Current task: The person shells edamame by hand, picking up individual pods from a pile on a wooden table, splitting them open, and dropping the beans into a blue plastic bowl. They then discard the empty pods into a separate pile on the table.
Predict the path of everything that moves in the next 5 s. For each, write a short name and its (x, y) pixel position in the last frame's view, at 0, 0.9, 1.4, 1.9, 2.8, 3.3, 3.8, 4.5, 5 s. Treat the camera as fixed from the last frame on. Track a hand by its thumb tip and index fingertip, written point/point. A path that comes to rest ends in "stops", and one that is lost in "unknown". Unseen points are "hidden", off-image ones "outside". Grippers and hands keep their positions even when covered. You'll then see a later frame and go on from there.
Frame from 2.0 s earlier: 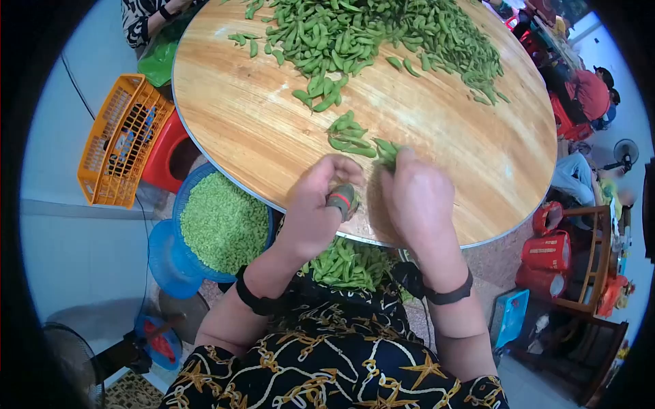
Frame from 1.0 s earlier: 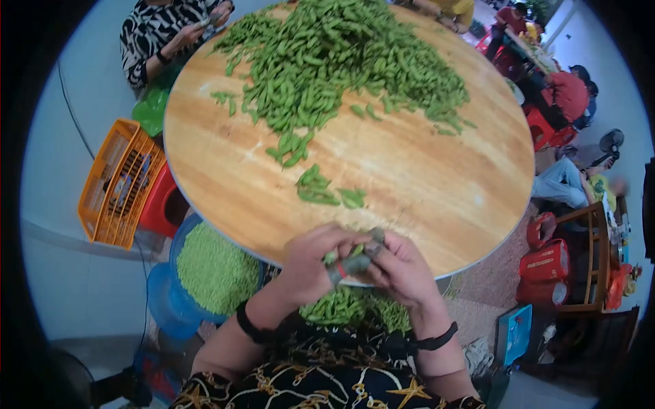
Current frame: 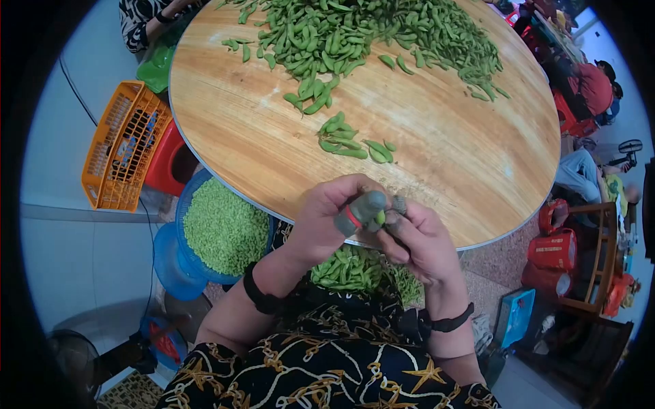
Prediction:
green edamame pod: (381, 217) (371, 191) (394, 219) hidden hidden hidden hidden hidden hidden
short green edamame pod: (390, 146) (390, 146) (389, 143) (372, 208) hidden hidden hidden hidden hidden
small green edamame piece: hidden hidden hidden (394, 158) (383, 181) (375, 195) (384, 223) hidden hidden
green edamame pod: (376, 155) (376, 155) (376, 155) (376, 155) (376, 155) (376, 155) (376, 155) (376, 155) (382, 202)
left hand: (378, 213)/(381, 212) (372, 202)/(373, 193) (347, 185)/(364, 168) (381, 217)/(372, 197) (365, 194)/(372, 172) (365, 193)/(371, 184) (374, 216)/(378, 209) (347, 197)/(355, 185) (376, 222)/(377, 198)
right hand: (390, 212)/(376, 223) (377, 205)/(369, 217) (405, 152)/(403, 145) (384, 205)/(386, 199) (400, 163)/(411, 163) (395, 198)/(386, 222) (396, 216)/(382, 225) (382, 173)/(394, 170) (409, 172)/(410, 166)

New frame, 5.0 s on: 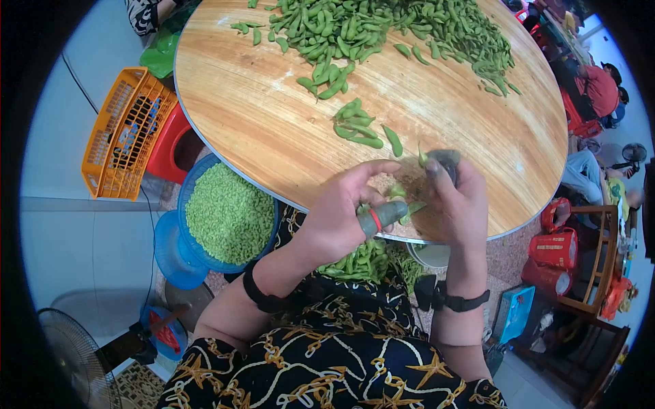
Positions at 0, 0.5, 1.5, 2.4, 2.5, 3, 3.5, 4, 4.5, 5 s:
green edamame pod: (393, 140) (393, 140) (393, 140) (395, 140) (393, 141) (397, 202) (394, 202) (386, 224) (390, 199) (376, 195)
green edamame pod: (397, 191) (395, 200) (407, 181) hidden hidden hidden hidden hidden hidden hidden
left hand: (394, 211)/(395, 187) (386, 191)/(389, 187) (401, 174)/(404, 167) (371, 192)/(385, 174) (384, 199)/(398, 173) (382, 193)/(387, 176) (391, 191)/(386, 187) (383, 198)/(394, 202) (380, 213)/(375, 194) (373, 209)/(366, 193)
right hand: (428, 161)/(428, 156) (416, 206)/(398, 224) (410, 188)/(411, 187) (402, 158)/(418, 149) (402, 156)/(415, 150) (413, 196)/(396, 215) (415, 210)/(403, 232) (404, 222)/(388, 224) (401, 209)/(391, 214) (379, 210)/(379, 215)

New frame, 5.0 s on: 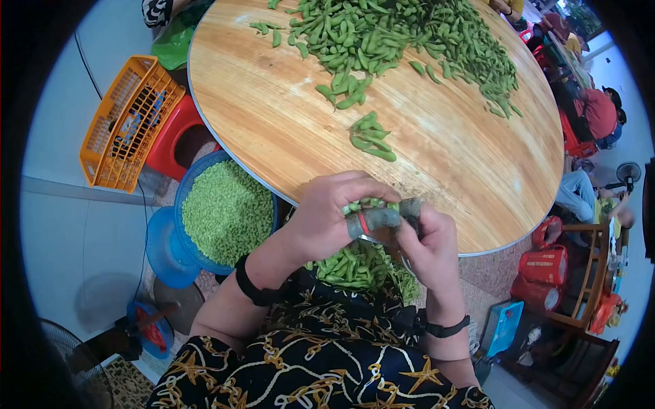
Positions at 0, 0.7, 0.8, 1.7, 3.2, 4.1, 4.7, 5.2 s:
green edamame pod: (390, 206) (390, 197) (393, 199) (373, 195) (373, 195) hidden hidden hidden
long green edamame pod: (380, 153) (380, 153) (380, 153) (385, 153) (348, 180) (389, 196) (392, 180) (407, 185)
green edamame pod: (376, 143) (376, 143) (376, 143) (376, 143) (376, 143) (374, 164) hidden hidden
left hand: (390, 219)/(383, 204) (374, 206)/(379, 196) (369, 211)/(374, 197) (336, 207)/(348, 174) (343, 194)/(361, 176) (384, 178)/(383, 170) (404, 196)/(397, 185) (397, 206)/(412, 172)
right hand: (393, 220)/(393, 225) (392, 213)/(392, 217) (398, 212)/(394, 216) (399, 168)/(411, 161) (383, 167)/(390, 168) (413, 204)/(393, 222) (406, 205)/(402, 216) (407, 197)/(409, 192)

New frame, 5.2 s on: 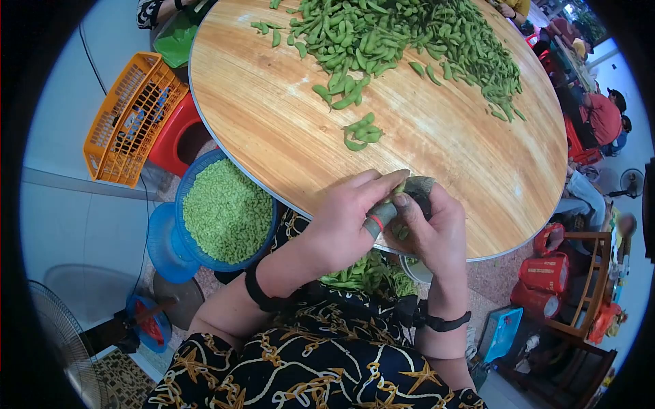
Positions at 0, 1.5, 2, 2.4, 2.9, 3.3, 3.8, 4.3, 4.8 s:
curved green edamame pod: (354, 145) (354, 145) (357, 134) (335, 180) (380, 187) (392, 207) (386, 202) (387, 190) (370, 168)
left hand: (388, 209)/(404, 175) (352, 192)/(354, 180) (319, 163)/(324, 148) (354, 194)/(361, 161) (375, 170)/(377, 174) (396, 188)/(394, 192) (392, 180)/(386, 189) (379, 186)/(378, 178) (343, 176)/(358, 158)
right hand: (399, 199)/(401, 195) (380, 172)/(382, 175) (357, 162)/(371, 157) (375, 169)/(373, 181) (401, 197)/(394, 219) (408, 207)/(403, 204) (406, 201)/(405, 223) (407, 198)/(404, 207) (420, 175)/(418, 171)

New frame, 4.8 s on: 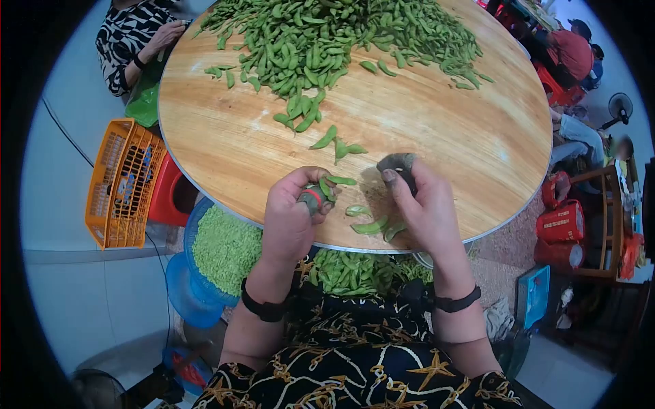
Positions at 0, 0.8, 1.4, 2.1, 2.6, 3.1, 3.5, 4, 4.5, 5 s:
green edamame pod: (325, 190) (346, 186) (367, 192) (371, 188) (340, 204) (316, 196) (355, 178) (355, 186) (361, 194) (362, 189)
left hand: (317, 196)/(326, 175) (359, 189)/(362, 182) (380, 193)/(377, 189) (390, 197)/(396, 196) (372, 204)/(371, 195) (336, 196)/(338, 190) (324, 188)/(311, 180) (346, 210)/(347, 202) (351, 206)/(357, 210) (346, 216)/(350, 207)
right hand: (388, 174)/(387, 170) (379, 191)/(373, 207) (400, 209)/(394, 228) (405, 208)/(396, 226) (379, 208)/(374, 219) (354, 205)/(345, 222) (363, 194)/(358, 200) (366, 206)/(361, 214) (366, 206)/(369, 208) (368, 208)/(369, 211)

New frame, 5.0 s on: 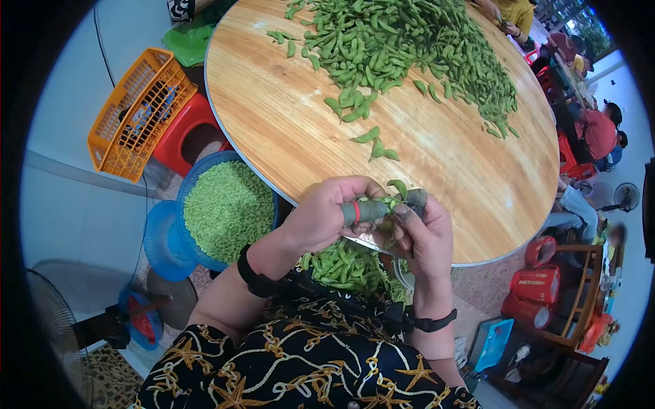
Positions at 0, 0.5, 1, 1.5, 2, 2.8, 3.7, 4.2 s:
green edamame pod: (397, 190) (391, 191) (377, 208) hidden hidden hidden hidden hidden
green edamame pod: (391, 154) (391, 154) (390, 153) (379, 178) (377, 182) (378, 183) (391, 201) (401, 196)
left hand: (378, 208)/(383, 202) (378, 210)/(380, 196) (350, 175)/(357, 166) (377, 197)/(383, 182) (386, 198)/(379, 190) (382, 201)/(380, 197) (380, 208)/(387, 200) (387, 184)/(394, 176)
right hand: (397, 207)/(397, 210) (395, 207)/(395, 210) (402, 163)/(408, 160) (410, 188)/(396, 196) (400, 208)/(386, 223) (396, 207)/(382, 214) (399, 206)/(403, 196) (400, 206)/(410, 199)

